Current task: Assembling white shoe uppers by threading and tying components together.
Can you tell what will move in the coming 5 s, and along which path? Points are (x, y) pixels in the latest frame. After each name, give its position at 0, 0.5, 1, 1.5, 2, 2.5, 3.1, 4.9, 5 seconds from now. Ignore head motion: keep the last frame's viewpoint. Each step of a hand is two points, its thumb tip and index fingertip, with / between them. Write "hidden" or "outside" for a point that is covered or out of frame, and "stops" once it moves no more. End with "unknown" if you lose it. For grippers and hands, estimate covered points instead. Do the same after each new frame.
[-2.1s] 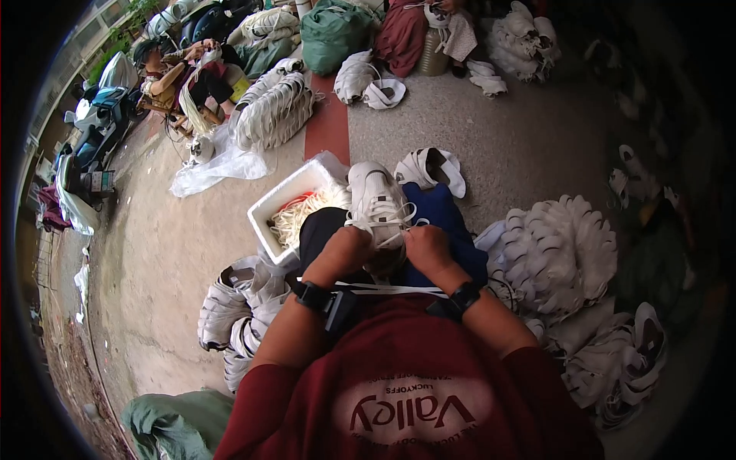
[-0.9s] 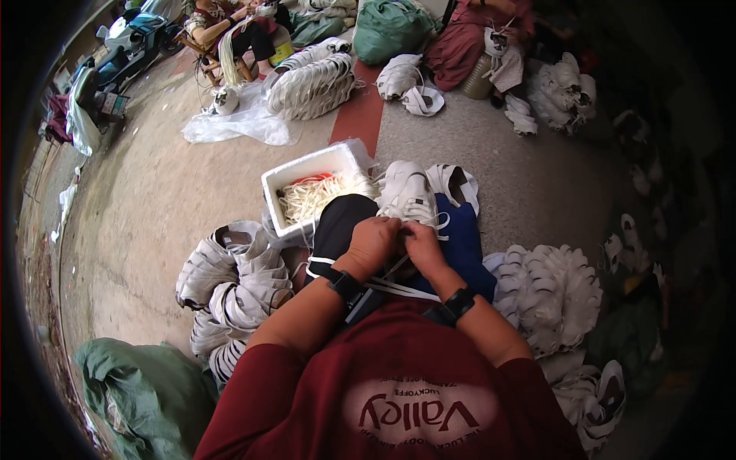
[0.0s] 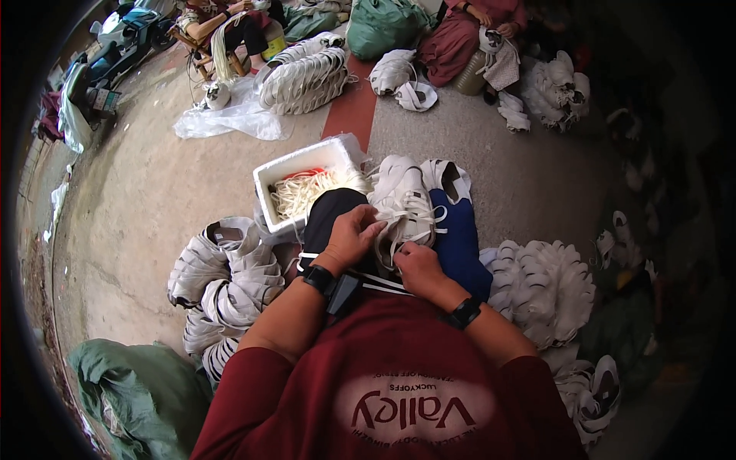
white shoe upper with lacing: (403, 209) (470, 200) (415, 209) hidden hidden hidden hidden hidden hidden
white shoe upper with dark tongue patch: hidden (402, 203) (342, 161) (394, 194) (409, 194) (407, 202) (409, 211) stops
white shoelace, threaded: (407, 214) (493, 196) (431, 197) hidden hidden hidden hidden hidden hidden
long white flat shoelace: (382, 282) (382, 282) (382, 282) (382, 282) (382, 282) (389, 279) (397, 275) (412, 188) (412, 189)
left hand: (380, 228)/(375, 216) (403, 258)/(404, 252) (334, 196)/(324, 185) (381, 245)/(385, 233) (405, 255)/(408, 243) (400, 215)/(396, 196) (366, 229)/(368, 228) (391, 202)/(390, 202) (391, 202)/(390, 202)
right hand: (402, 271)/(403, 259) (476, 232)/(487, 208) (422, 250)/(423, 240) (413, 245)/(411, 243) (408, 216)/(428, 194) (408, 221)/(423, 197) (415, 284)/(418, 283) (411, 206)/(419, 203) (410, 206)/(418, 203)

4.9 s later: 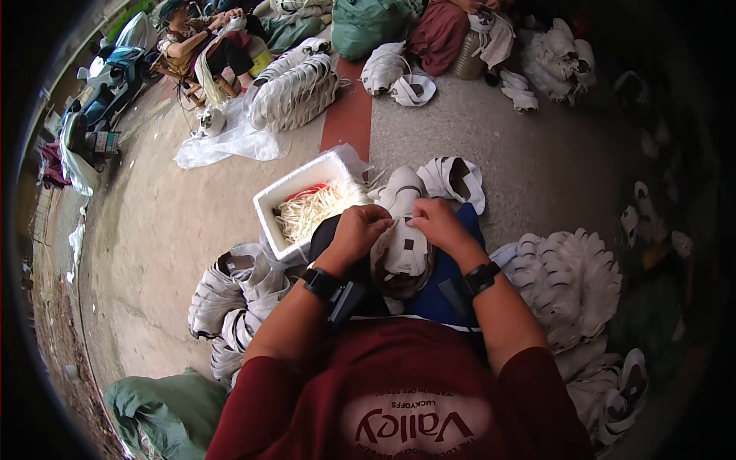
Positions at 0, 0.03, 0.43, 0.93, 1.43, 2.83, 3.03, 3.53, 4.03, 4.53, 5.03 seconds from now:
white shoe upper with dark tongue patch: (404, 232) (404, 233) (402, 232) (400, 233) (403, 232) (403, 232) (403, 232) (403, 232) (403, 232) (400, 232) (401, 215)
long white flat shoelace: (399, 219) (399, 219) (398, 218) (401, 214) (402, 215) (403, 218) (405, 214) (403, 215) (398, 219) (396, 218) (341, 234)
left hand: (389, 224)/(387, 223) (389, 223)/(388, 223) (391, 221)/(388, 219) (396, 217)/(395, 215) (398, 218)/(396, 216) (192, 258)/(193, 261) (183, 278)/(184, 279) (247, 257)/(248, 261) (359, 240)/(354, 250) (375, 238)/(375, 234) (413, 231)/(408, 231)
right hand: (411, 224)/(420, 220) (410, 224)/(419, 219) (406, 219)/(412, 216) (404, 219)/(409, 214) (408, 219)/(415, 214) (649, 295)/(653, 292) (627, 291)/(626, 291) (449, 232)/(450, 233) (421, 216)/(433, 219) (413, 214)/(422, 216) (420, 224)/(421, 222)

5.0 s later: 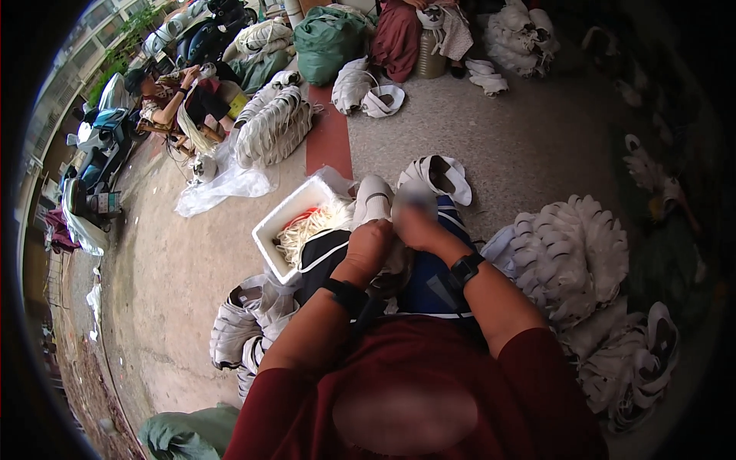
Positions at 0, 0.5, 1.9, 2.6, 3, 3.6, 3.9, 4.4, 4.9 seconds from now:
white shoe upper with dark tongue patch: (376, 221) (379, 222) (374, 234) (376, 221) (374, 232) (382, 234) (378, 235) (380, 245) (380, 245)
long white flat shoelace: (328, 250) (364, 231) (364, 225) (374, 217) (364, 225) (389, 215) (383, 223) (371, 250) (368, 257)
left hand: (391, 234)/(387, 234) (396, 257)/(392, 255) (362, 228)/(356, 229) (370, 229)/(364, 231) (359, 238)/(362, 236) (372, 240)/(365, 237) (376, 248)/(374, 247) (363, 264)/(366, 262) (367, 256)/(364, 254)
right hand: (397, 226)/(398, 224) (400, 228)/(399, 227) (372, 237)/(369, 224) (370, 225)/(369, 224) (367, 231)/(368, 230) (428, 181)/(425, 184) (412, 203)/(408, 208) (371, 236)/(368, 235) (370, 254)/(373, 259)

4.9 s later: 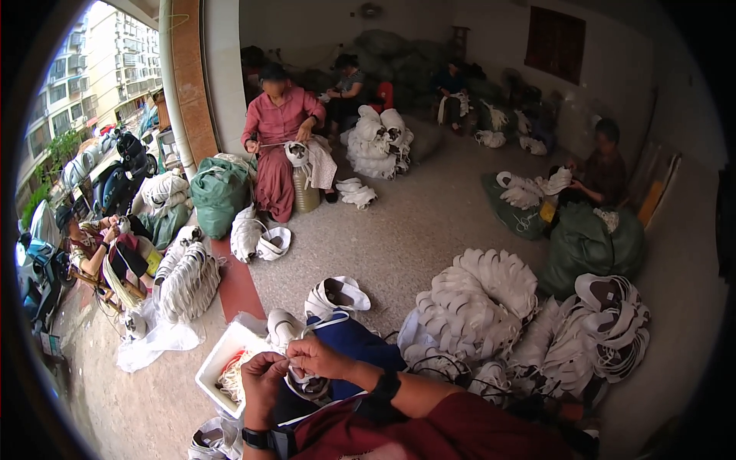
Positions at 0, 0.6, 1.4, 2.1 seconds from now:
long white flat shoelace: (289, 363) (291, 371) (287, 354) (269, 357)
left hand: (287, 362)/(285, 362) (290, 373)/(289, 374) (299, 367)/(295, 357) (284, 335)/(292, 344)
right hand: (290, 361)/(293, 364) (298, 377)/(300, 379) (359, 311)/(383, 309) (315, 336)/(333, 317)

